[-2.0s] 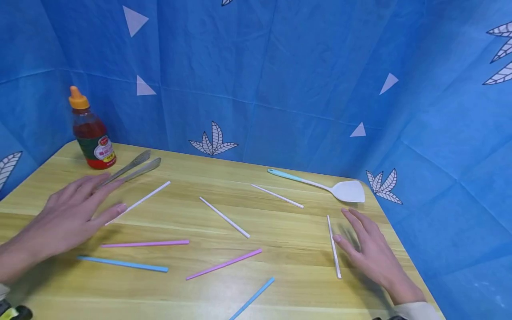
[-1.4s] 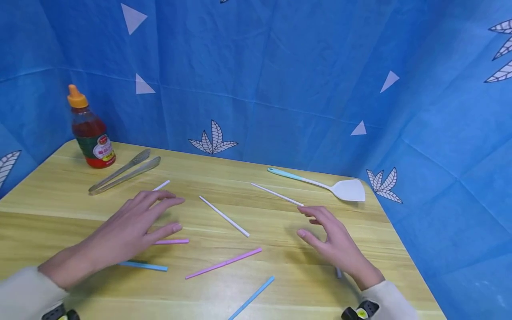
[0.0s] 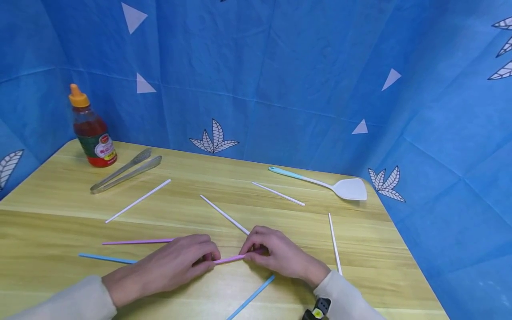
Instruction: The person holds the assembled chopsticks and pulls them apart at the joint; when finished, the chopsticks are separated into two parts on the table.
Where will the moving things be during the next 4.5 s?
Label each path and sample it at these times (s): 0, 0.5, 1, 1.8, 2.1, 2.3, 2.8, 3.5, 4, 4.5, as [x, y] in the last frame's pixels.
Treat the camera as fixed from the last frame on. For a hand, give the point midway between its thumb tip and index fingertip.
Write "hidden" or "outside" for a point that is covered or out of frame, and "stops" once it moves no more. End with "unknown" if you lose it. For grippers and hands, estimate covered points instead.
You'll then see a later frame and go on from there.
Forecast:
pink chopstick tip half: [215, 262] [215, 243] [215, 243] [218, 241] [212, 230] [186, 214] [179, 205] [184, 212] stops
pink chopstick handle half: [240, 257] [253, 247] [253, 245] [254, 247] [268, 238] [299, 233] [297, 219] [281, 223] [278, 223] [293, 226]
left hand: [219, 262] [224, 242] [233, 246] [232, 245] [218, 234] [195, 217] [188, 207] [191, 213] stops
right hand: [245, 255] [245, 244] [243, 246] [245, 248] [264, 239] [289, 230] [290, 217] [278, 223] [274, 221] [241, 221]

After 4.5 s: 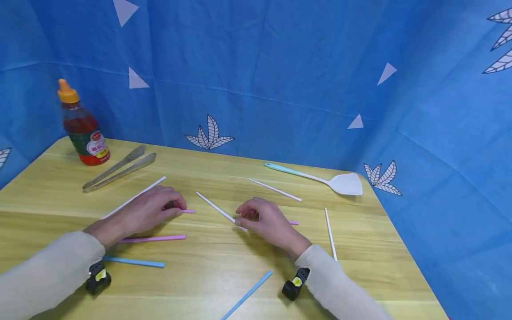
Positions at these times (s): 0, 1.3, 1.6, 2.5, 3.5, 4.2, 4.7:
white chopstick tip half: [209, 203] [205, 218] [208, 220] [212, 224] [213, 226] [225, 230] [216, 222]
white chopstick handle half: [233, 220] [241, 220] [244, 223] [247, 228] [248, 229] [240, 231] [251, 223]
left hand: [187, 211] [207, 205] [219, 221] [224, 226] [225, 228] [230, 233] [215, 226]
right hand: [238, 218] [239, 220] [239, 222] [239, 229] [242, 229] [237, 233] [254, 226]

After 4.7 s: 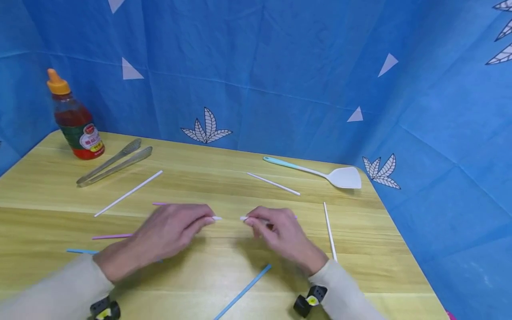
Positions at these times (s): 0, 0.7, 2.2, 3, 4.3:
pink chopstick handle half: [287, 217] [287, 217] [278, 217] [275, 217] hidden
white chopstick tip half: [214, 218] [172, 190] [181, 198] stops
white chopstick handle half: [250, 219] [285, 202] [276, 207] stops
pink chopstick tip half: [114, 236] [114, 236] [114, 236] [114, 236] [162, 236]
pink chopstick handle half: [144, 236] [144, 236] [144, 236] [144, 236] [199, 238]
left hand: [213, 222] [183, 193] [187, 198] [167, 210] [187, 237]
right hand: [252, 221] [278, 201] [275, 207] [275, 217] [243, 217]

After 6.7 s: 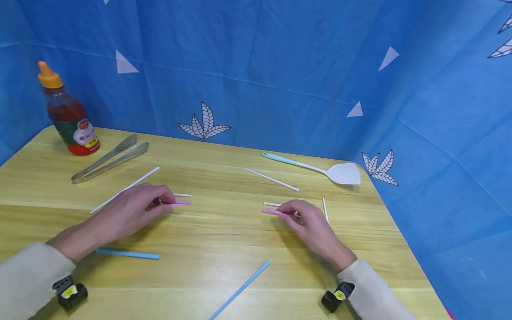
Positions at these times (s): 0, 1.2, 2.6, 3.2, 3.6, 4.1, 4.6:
blue chopstick tip half: [223, 306] [223, 306] [207, 266] [201, 227] [203, 227] [205, 228] [171, 212]
blue chopstick handle half: [254, 276] [254, 276] [248, 252] [244, 227] [243, 229] [243, 229] [281, 220]
left hand: [178, 207] [181, 213] [191, 215] [212, 231] [216, 231] [219, 230] [184, 208]
right hand: [280, 214] [276, 220] [251, 253] [239, 229] [232, 230] [234, 230] [274, 218]

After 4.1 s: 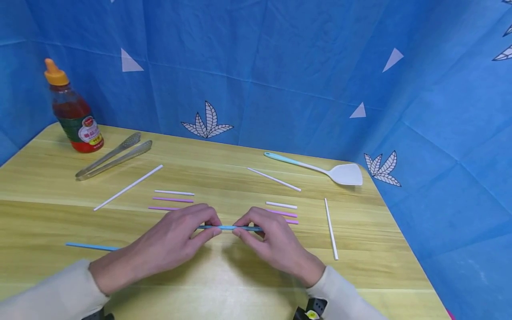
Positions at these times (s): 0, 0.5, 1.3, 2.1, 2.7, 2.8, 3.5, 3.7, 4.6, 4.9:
blue chopstick tip half: [208, 227] [175, 209] [170, 215] stops
blue chopstick handle half: [246, 228] [283, 220] [280, 228] [280, 228] [279, 227] stops
blue chopstick tip half: [90, 246] [90, 246] [90, 246] [90, 246] [90, 246] [90, 246] [103, 240] [125, 236] [210, 233] [212, 233]
blue chopstick handle half: [115, 249] [115, 249] [115, 249] [115, 249] [115, 249] [115, 249] [153, 245] [174, 239] [249, 235] [250, 234]
left hand: [222, 229] [187, 207] [175, 216] [182, 219] [153, 221] [143, 227] [125, 244] [147, 239] [223, 236] [224, 234]
right hand: [237, 229] [276, 218] [277, 227] [276, 228] [276, 227] [276, 227] [275, 226] [269, 223] [236, 238] [237, 237]

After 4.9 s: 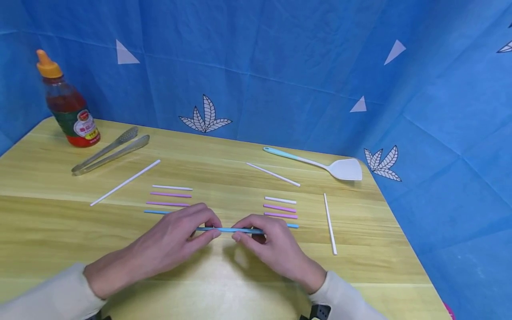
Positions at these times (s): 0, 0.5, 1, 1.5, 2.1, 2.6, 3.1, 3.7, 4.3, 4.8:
blue chopstick tip half: [206, 229] [209, 229] [194, 220] [166, 211] [159, 221] [162, 224] [167, 222] [169, 221] [161, 220] [161, 220]
blue chopstick handle half: [246, 231] [248, 231] [263, 222] [293, 221] [286, 232] [281, 233] [281, 233] [281, 232] [281, 232] [276, 232]
left hand: [222, 230] [223, 231] [194, 220] [174, 208] [165, 222] [170, 223] [171, 221] [170, 217] [131, 182] [130, 179]
right hand: [236, 233] [239, 235] [264, 223] [288, 219] [281, 231] [278, 232] [279, 233] [278, 232] [278, 232] [279, 227]

